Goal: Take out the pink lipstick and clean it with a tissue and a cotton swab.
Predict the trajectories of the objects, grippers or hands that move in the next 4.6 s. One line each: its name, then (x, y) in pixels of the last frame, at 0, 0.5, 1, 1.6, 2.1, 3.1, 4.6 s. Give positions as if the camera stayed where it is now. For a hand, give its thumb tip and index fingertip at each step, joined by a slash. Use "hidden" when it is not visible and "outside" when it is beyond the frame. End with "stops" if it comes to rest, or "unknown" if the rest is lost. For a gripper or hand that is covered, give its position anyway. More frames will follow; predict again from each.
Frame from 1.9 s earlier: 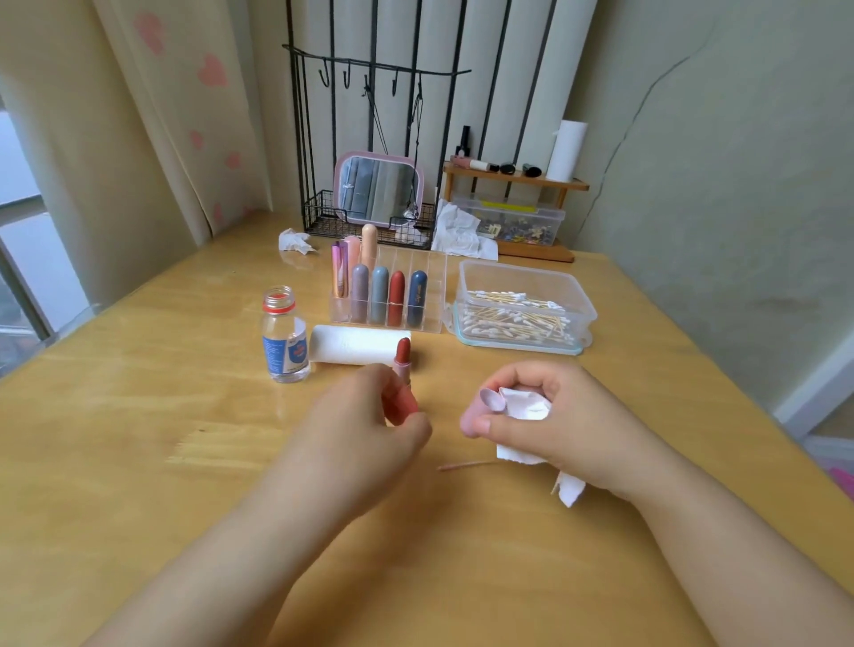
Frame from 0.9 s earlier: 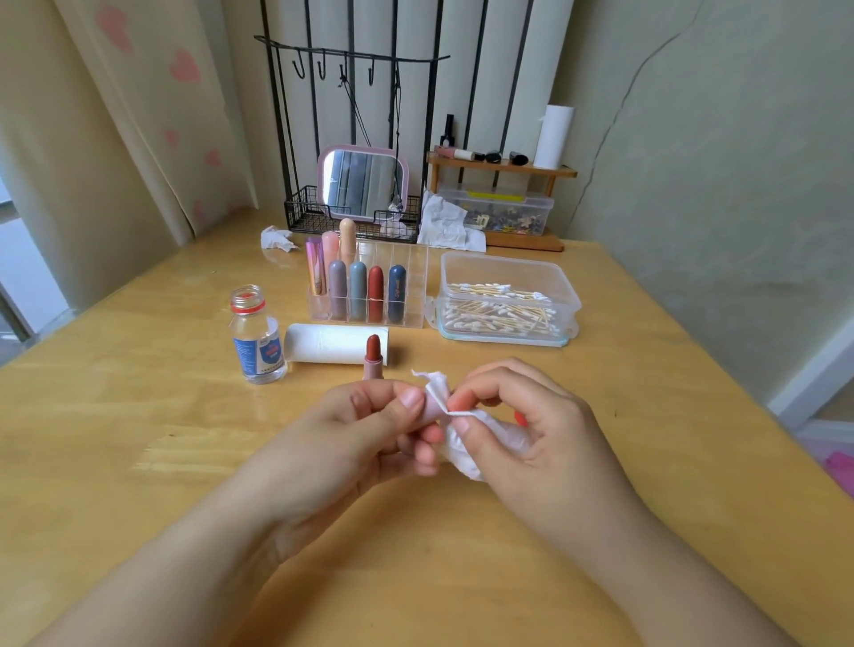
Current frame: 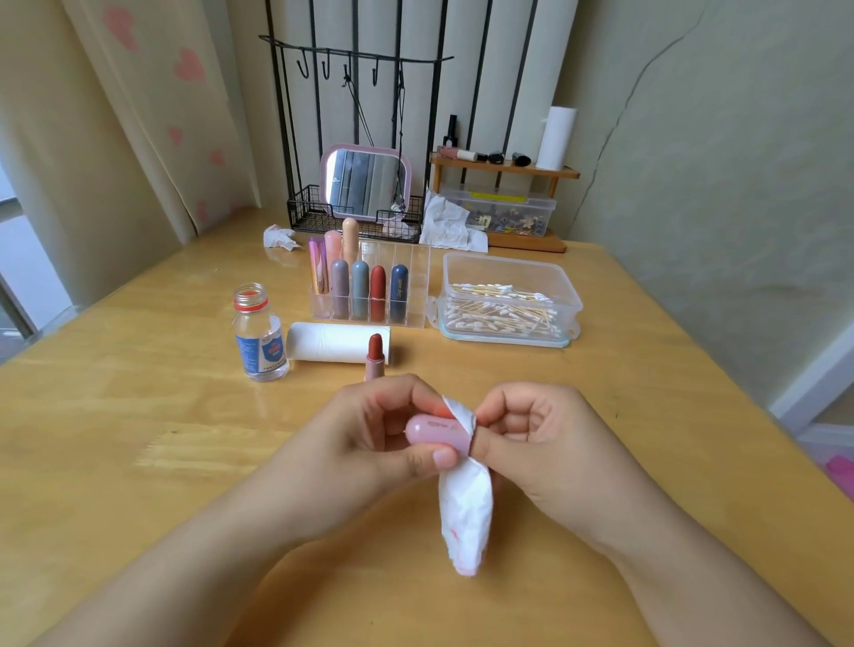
pink lipstick cap: (439, 434) (451, 415) (451, 423) (448, 427) (444, 426) (452, 418) (448, 426)
stained white tissue: (466, 496) (462, 484) (461, 475) (465, 457) stops
left hand: (464, 459)/(456, 433) (443, 424)/(453, 413) (449, 406)/(431, 403) (424, 399)/(433, 422) (425, 386)/(435, 419) (444, 418)/(433, 409) (440, 399)/(438, 412)
right hand: (437, 438)/(467, 447) (448, 419)/(486, 434) (440, 433)/(483, 439) (461, 420)/(478, 438) (461, 421)/(474, 440) (458, 416)/(489, 429) (457, 420)/(479, 429)

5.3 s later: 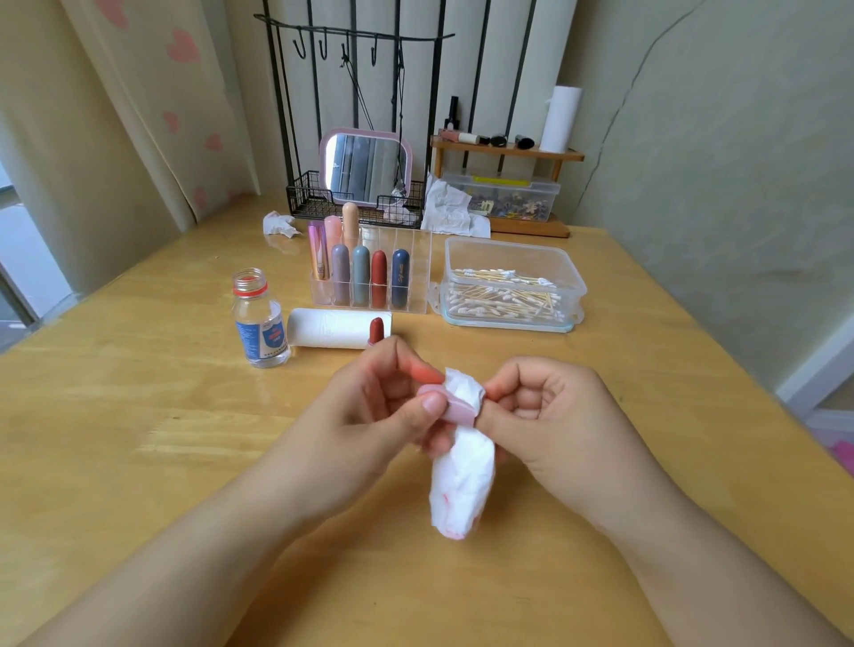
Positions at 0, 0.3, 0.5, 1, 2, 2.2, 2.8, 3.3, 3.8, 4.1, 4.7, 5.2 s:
pink lipstick with red tip: (376, 335) (376, 335) (376, 335) (376, 335) (376, 335) (376, 335) (360, 336) (407, 338) (414, 347) (418, 354) (430, 366) (445, 374)
pink lipstick cap: (448, 406) (427, 378) (427, 380) (404, 396) (396, 426) (384, 414) (384, 414) hidden hidden hidden hidden hidden
stained white tissue: (462, 462) (485, 438) (525, 360) (466, 374) stops
pink-stained cotton swab: hidden (457, 443) (457, 443) (457, 443) (458, 412) (457, 408) (457, 380) (501, 360) (501, 361) (501, 359) stops
left hand: (437, 399)/(431, 395) (438, 388)/(424, 361) (429, 396)/(434, 365) (413, 390)/(413, 386) (415, 418)/(379, 411) (388, 375)/(343, 380) (389, 361)/(373, 358) (454, 397)/(430, 366) (453, 396)/(425, 376) (455, 398)/(427, 381) (461, 401)/(440, 382) (467, 412)/(448, 390)
right hand: (446, 407)/(480, 416) (484, 381)/(509, 391) (539, 341)/(541, 333) (488, 389)/(462, 371) (464, 407)/(458, 410) (464, 407)/(439, 396) (463, 388)/(451, 397) (497, 359)/(484, 367) (496, 358)/(482, 367) (497, 360)/(482, 372) (500, 357)/(484, 367) (509, 356)/(490, 366)

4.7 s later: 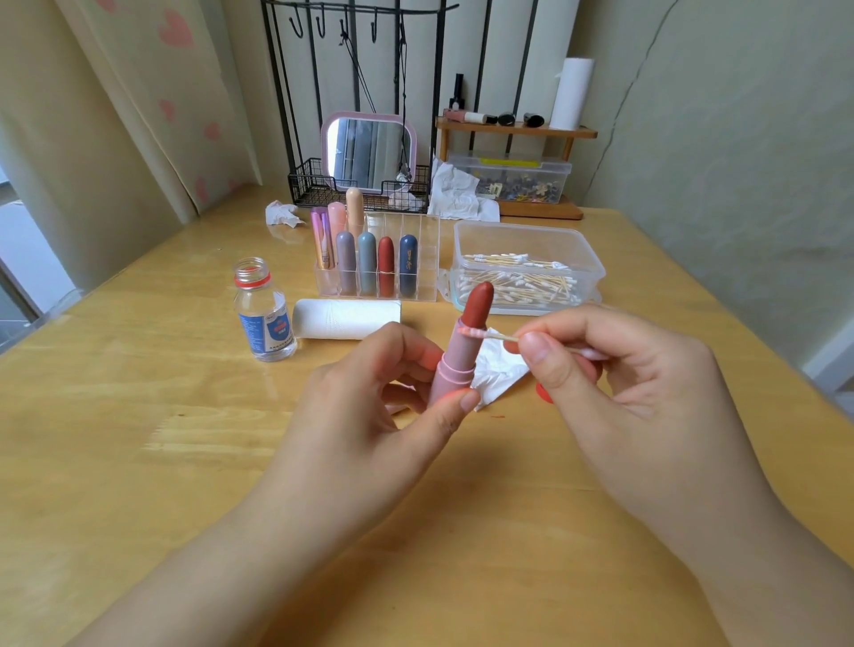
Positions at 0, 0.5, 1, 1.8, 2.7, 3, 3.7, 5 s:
pink lipstick with red tip: (460, 355) (473, 363) (477, 369) (474, 365) (473, 352) (481, 351) (486, 352) (481, 365)
pink-stained cotton swab: (530, 343) (536, 343) (538, 347) (553, 343) (547, 342) (553, 337) (564, 331) (559, 338)
left hand: (481, 393)/(457, 373) (488, 405)/(465, 381) (492, 405)/(470, 387) (492, 406)/(467, 385) (476, 388)/(495, 391) (479, 392)/(501, 396) (476, 391)/(508, 397) (481, 374)/(517, 401)
right hand: (525, 344)/(507, 355) (535, 343)/(513, 354) (545, 349)/(516, 354) (555, 338)/(529, 347) (544, 340)/(522, 339) (549, 333)/(523, 340) (560, 327)/(538, 343) (549, 339)/(540, 353)

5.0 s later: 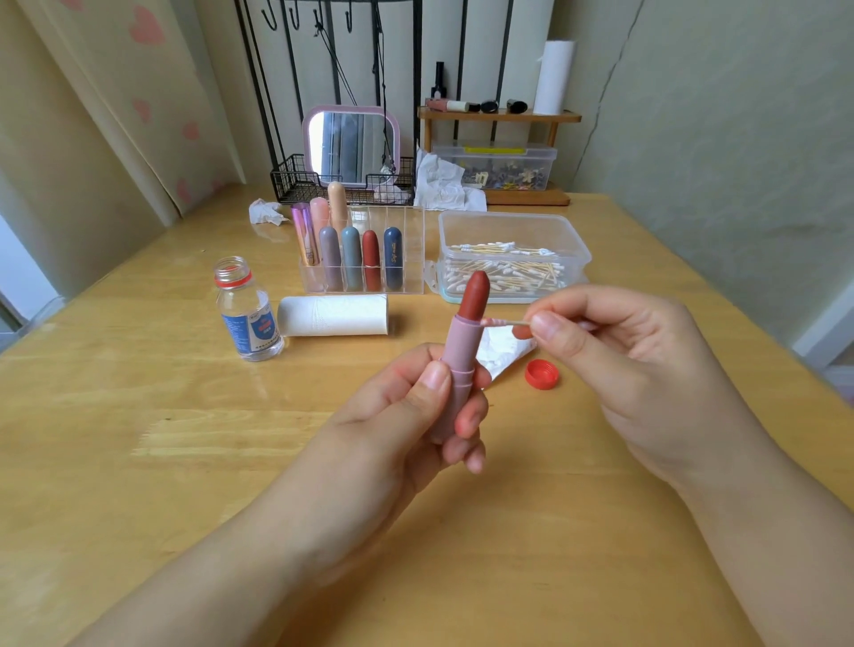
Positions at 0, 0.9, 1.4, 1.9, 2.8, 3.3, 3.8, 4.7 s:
pink lipstick with red tip: (460, 354) (459, 349) (467, 350) (442, 345) (458, 354) (450, 349) stops
pink-stained cotton swab: (535, 323) (529, 329) (542, 324) (528, 326) (527, 330) (522, 335) (517, 334) (515, 334)
left hand: (460, 363)/(498, 388) (456, 377)/(490, 382) (468, 377)/(508, 381) (457, 365)/(469, 369) (463, 366)/(501, 379) (446, 352)/(500, 368) (474, 375)/(497, 376) (461, 372)/(498, 385)
right hand: (528, 325)/(519, 339) (527, 324)/(498, 332) (536, 323)/(520, 342) (515, 326)/(509, 342) (517, 329)/(498, 344) (507, 333)/(500, 349) (511, 336)/(499, 338) (504, 330)/(498, 362)

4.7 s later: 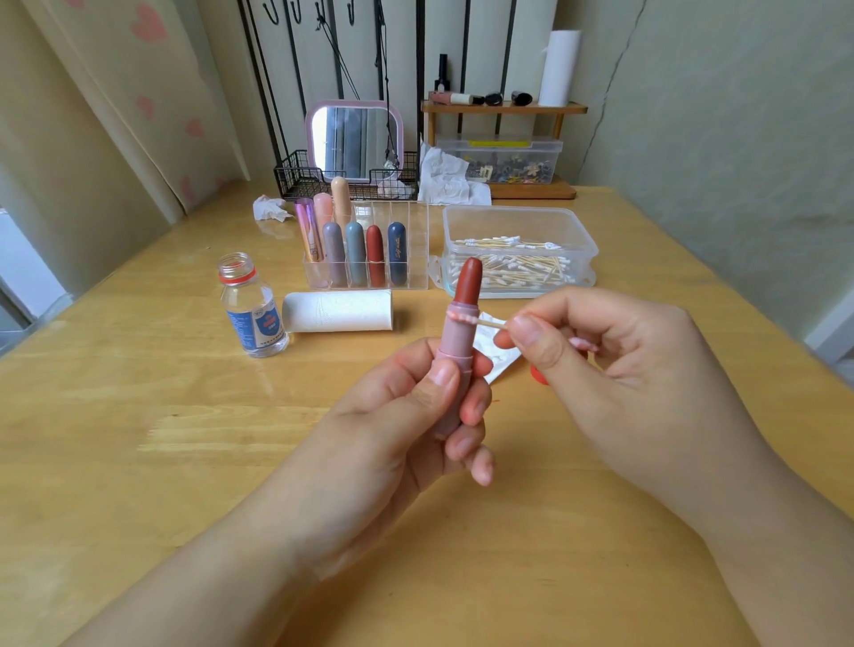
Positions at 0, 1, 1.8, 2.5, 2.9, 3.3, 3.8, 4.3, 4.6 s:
pink-stained cotton swab: (520, 328) (514, 345) (511, 360) (517, 353) (534, 328) (537, 328) (536, 328) (519, 352) (519, 348)
left hand: (466, 368)/(504, 381) (466, 370)/(502, 381) (461, 366)/(506, 381) (479, 375)/(494, 379) (473, 386)/(484, 373) (471, 380)/(499, 381) (466, 377)/(502, 376) (471, 360)/(504, 365) (459, 371)/(483, 376)
right hand: (509, 324)/(504, 357) (498, 340)/(494, 379) (498, 356)/(486, 390) (513, 351)/(499, 386) (527, 321)/(509, 342) (523, 321)/(513, 347) (522, 316)/(512, 354) (511, 343)/(501, 381) (500, 340)/(504, 376)

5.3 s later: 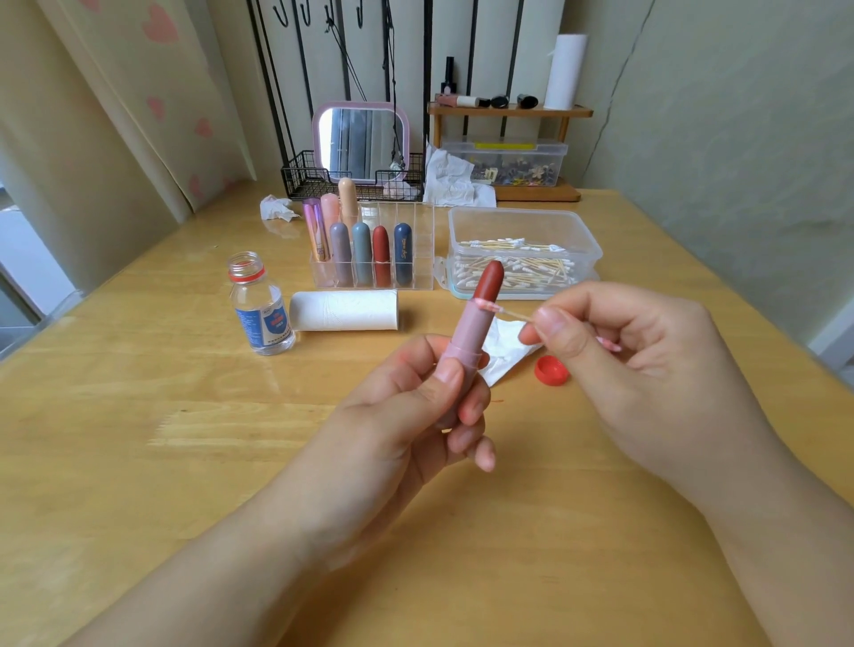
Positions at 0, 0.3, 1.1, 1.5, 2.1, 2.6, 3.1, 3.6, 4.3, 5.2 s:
pink-stained cotton swab: (546, 324) (536, 340) (537, 334) (523, 356) (546, 323) (527, 349) (541, 330) (537, 333) (548, 322) (546, 322)
left hand: (467, 367)/(492, 373) (468, 368)/(496, 374) (472, 375)/(497, 377) (470, 368)/(499, 376) (470, 374)/(503, 374) (478, 348)/(513, 361) (467, 374)/(489, 373) (464, 368)/(486, 366) (464, 363)/(500, 370) (464, 370)/(511, 375)
right hand: (539, 314)/(519, 330) (517, 333)/(512, 367) (520, 324)/(517, 360) (506, 348)/(504, 386) (539, 314)/(524, 340) (511, 338)/(507, 376) (528, 319)/(521, 354) (522, 324)/(514, 363) (543, 312)/(523, 336) (539, 311)/(522, 341)

